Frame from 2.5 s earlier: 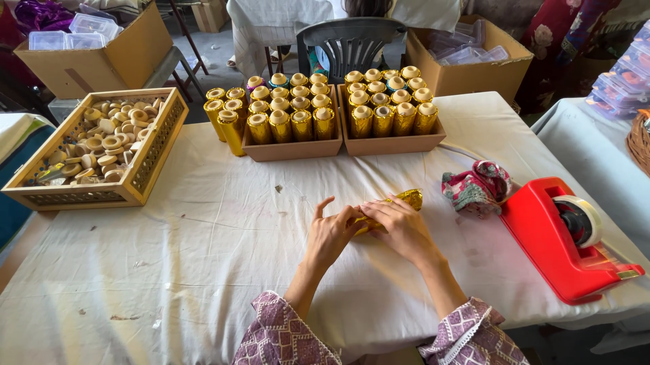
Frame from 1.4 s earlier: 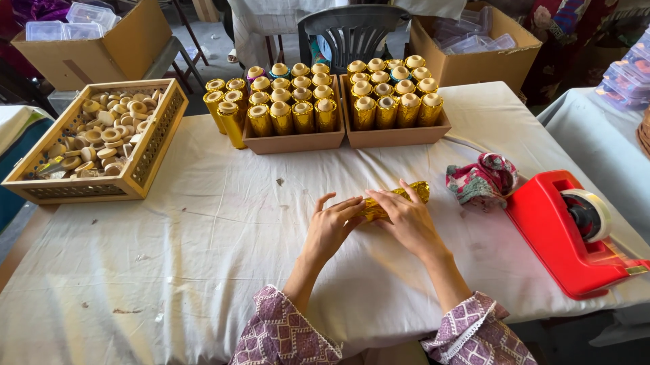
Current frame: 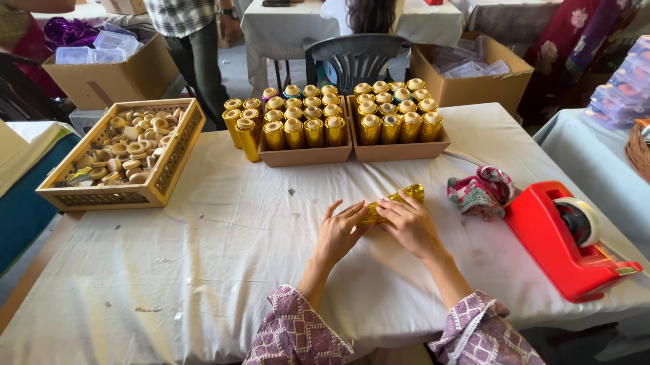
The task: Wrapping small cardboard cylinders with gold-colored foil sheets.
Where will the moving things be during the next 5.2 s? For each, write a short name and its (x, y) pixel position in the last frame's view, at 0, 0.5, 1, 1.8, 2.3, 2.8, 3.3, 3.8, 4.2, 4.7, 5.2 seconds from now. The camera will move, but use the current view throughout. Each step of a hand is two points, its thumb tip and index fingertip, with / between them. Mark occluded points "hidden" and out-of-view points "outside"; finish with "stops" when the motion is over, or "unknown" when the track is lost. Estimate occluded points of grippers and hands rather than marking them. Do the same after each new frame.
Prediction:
right hand: (383, 225)/(379, 209) (577, 224)/(584, 229) (610, 248)/(627, 255) (615, 240)/(619, 243) (621, 251)/(630, 239) (630, 252)/outside (633, 257)/outside (636, 265)/outside (637, 273)/outside (642, 277)/outside (636, 280)/outside

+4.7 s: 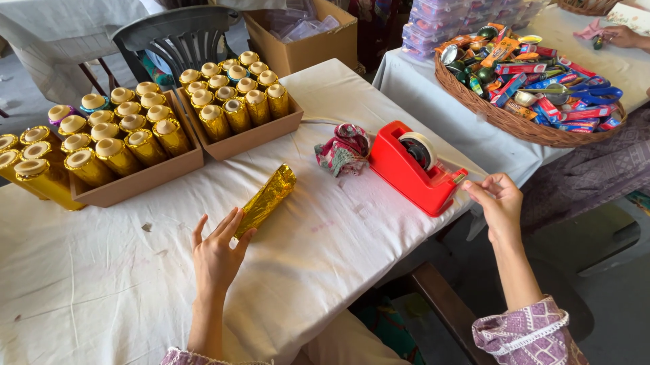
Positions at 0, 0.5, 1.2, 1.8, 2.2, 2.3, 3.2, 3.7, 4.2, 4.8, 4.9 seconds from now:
gold foil-wrapped cardboard cylinder: (265, 201) (265, 202) (262, 200) (263, 197) (266, 196) (266, 195) (269, 194) (267, 193) (267, 194) (242, 187) (252, 187)
piece of clear tape: hidden (466, 184) (450, 200) (274, 196) (274, 196) (274, 196) (274, 197) (270, 199) (267, 198) hidden hidden
left hand: (253, 229)/(241, 211) (253, 229)/(240, 211) (253, 230)/(240, 211) (252, 230)/(246, 211) (254, 230)/(248, 210) (254, 230)/(248, 210) (254, 231)/(250, 211) (252, 231)/(248, 212) (251, 231)/(244, 210) (230, 218)/(222, 206) (234, 217)/(231, 206)
right hand: (468, 183)/(483, 185) (466, 187)/(483, 187) (440, 200)/(457, 194) (267, 199)/(279, 194) (268, 199)/(281, 194) (268, 199)/(280, 194) (268, 201)/(278, 196) (266, 202)/(280, 201) (262, 202)/(283, 207) (265, 202)/(280, 190) (263, 205)/(272, 186)

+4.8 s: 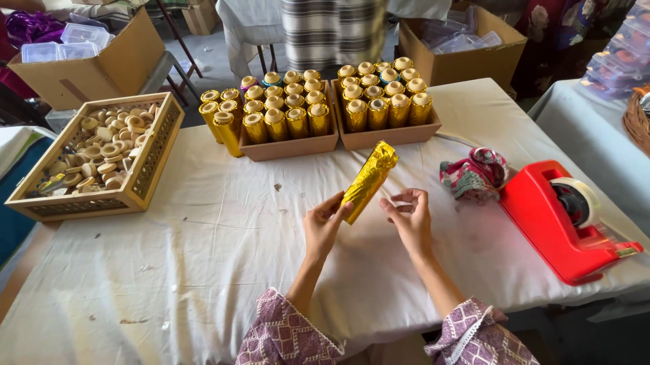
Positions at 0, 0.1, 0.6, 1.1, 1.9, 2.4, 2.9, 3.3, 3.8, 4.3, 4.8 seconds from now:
gold foil-wrapped cardboard cylinder: (368, 182) (376, 185) (389, 182) (376, 194) (378, 199) (372, 200) (370, 205) (373, 207) stops
left hand: (349, 206)/(344, 193) (353, 207)/(352, 196) (365, 211)/(361, 200) (369, 232)/(359, 210) (371, 226)/(355, 201) (360, 207)/(360, 193) (353, 196)/(353, 188) (367, 192)/(369, 184) (369, 197)/(370, 192) (365, 195)/(358, 176) (368, 194)/(361, 182)
right hand: (384, 202)/(400, 196) (382, 204)/(394, 190) (379, 204)/(397, 183) (370, 218)/(387, 188) (415, 170)/(410, 163) (385, 191)/(380, 182) (378, 194)/(377, 190) (378, 195)/(391, 178) (385, 196)/(379, 188) (379, 196)/(379, 192) (381, 194)/(375, 187)

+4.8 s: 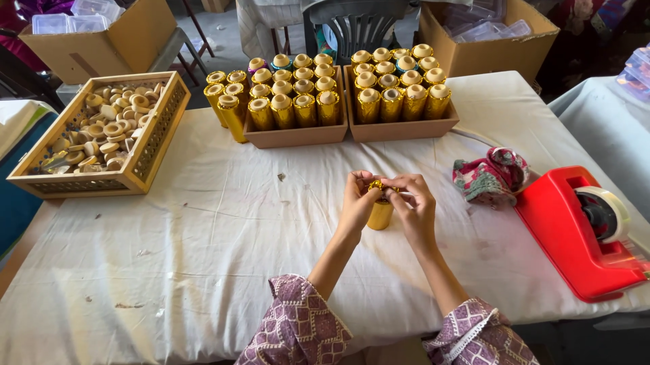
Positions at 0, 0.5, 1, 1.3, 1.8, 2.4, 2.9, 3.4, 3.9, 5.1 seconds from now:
left hand: (376, 189)/(370, 176) (379, 188)/(377, 184) (378, 189)/(374, 181) (373, 187)/(361, 175) (375, 187)/(372, 177) (389, 215)/(381, 190) (387, 206)/(381, 190) (384, 190)/(378, 170) (379, 185)/(372, 172) (101, 198)/(83, 195)
right hand: (390, 191)/(384, 183) (388, 194)/(388, 194) (389, 191)/(398, 175) (386, 189)/(387, 185) (383, 190)/(391, 195) (381, 198)/(385, 186) (380, 203)/(384, 198) (381, 204)/(385, 203) (374, 204)/(382, 204) (375, 201)/(379, 202)

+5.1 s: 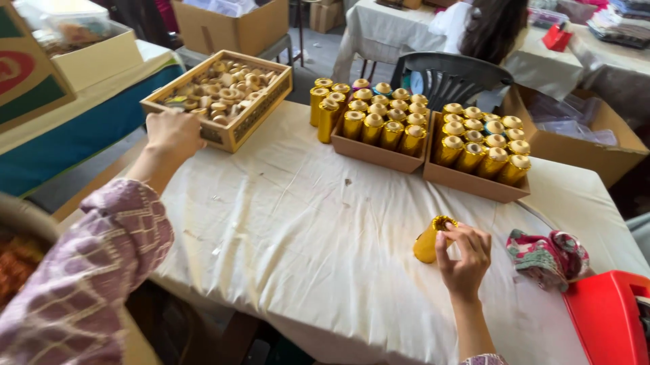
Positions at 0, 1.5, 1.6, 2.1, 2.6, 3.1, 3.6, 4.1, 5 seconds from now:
gold foil-wrapped cardboard cylinder: (433, 240) (450, 231) (447, 231) (444, 244) (444, 246) (442, 246) (440, 248) (437, 246) (456, 233)
round wooden cap: hidden hidden hidden (454, 222) (452, 232) (449, 232) (446, 230) (446, 233) (461, 224)
left hand: (208, 144)/(195, 136) (320, 113)/(337, 89) (325, 123)/(342, 98) (452, 210)/(456, 203) (449, 218)/(450, 217) (449, 221)/(455, 218) (447, 225)/(435, 213) (445, 222)/(444, 216) (478, 254)/(471, 203)
right hand: (441, 232)/(444, 234) (452, 220)/(459, 232) (451, 221)/(457, 232) (468, 239)/(458, 237) (464, 235)/(467, 227) (461, 232)/(463, 225) (459, 234)/(461, 228) (467, 233)/(460, 226) unknown

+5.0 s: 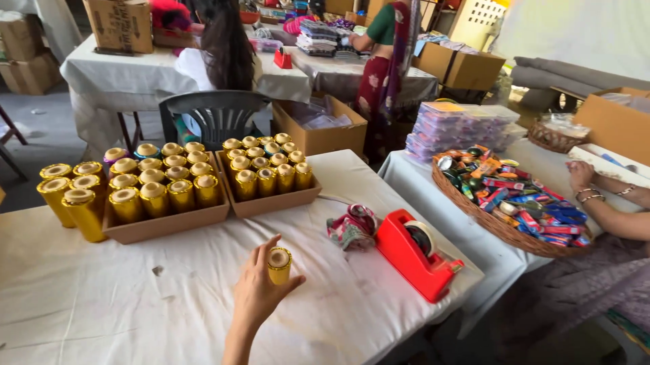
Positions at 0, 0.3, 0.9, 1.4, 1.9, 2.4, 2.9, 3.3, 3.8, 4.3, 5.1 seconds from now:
gold foil-wrapped cardboard cylinder: (278, 268) (282, 271) (279, 270) (279, 269) (263, 269) (104, 268) (35, 243) (45, 224) (59, 219) (57, 209) (57, 209)
round wooden cap: (278, 258) (283, 260) (279, 260) (280, 257) (263, 258) (93, 251) (23, 228) (36, 209) (50, 203) (48, 192) (48, 192)
left hand: (303, 274)/(276, 234) (298, 288)/(269, 235) (282, 303)/(248, 256) (287, 302)/(261, 254) (271, 291)/(255, 267) (133, 285)/(101, 269) (64, 254)/(31, 249) (72, 235)/(40, 232) (79, 235)/(51, 224) (97, 212)/(74, 189) (119, 209)/(91, 191)

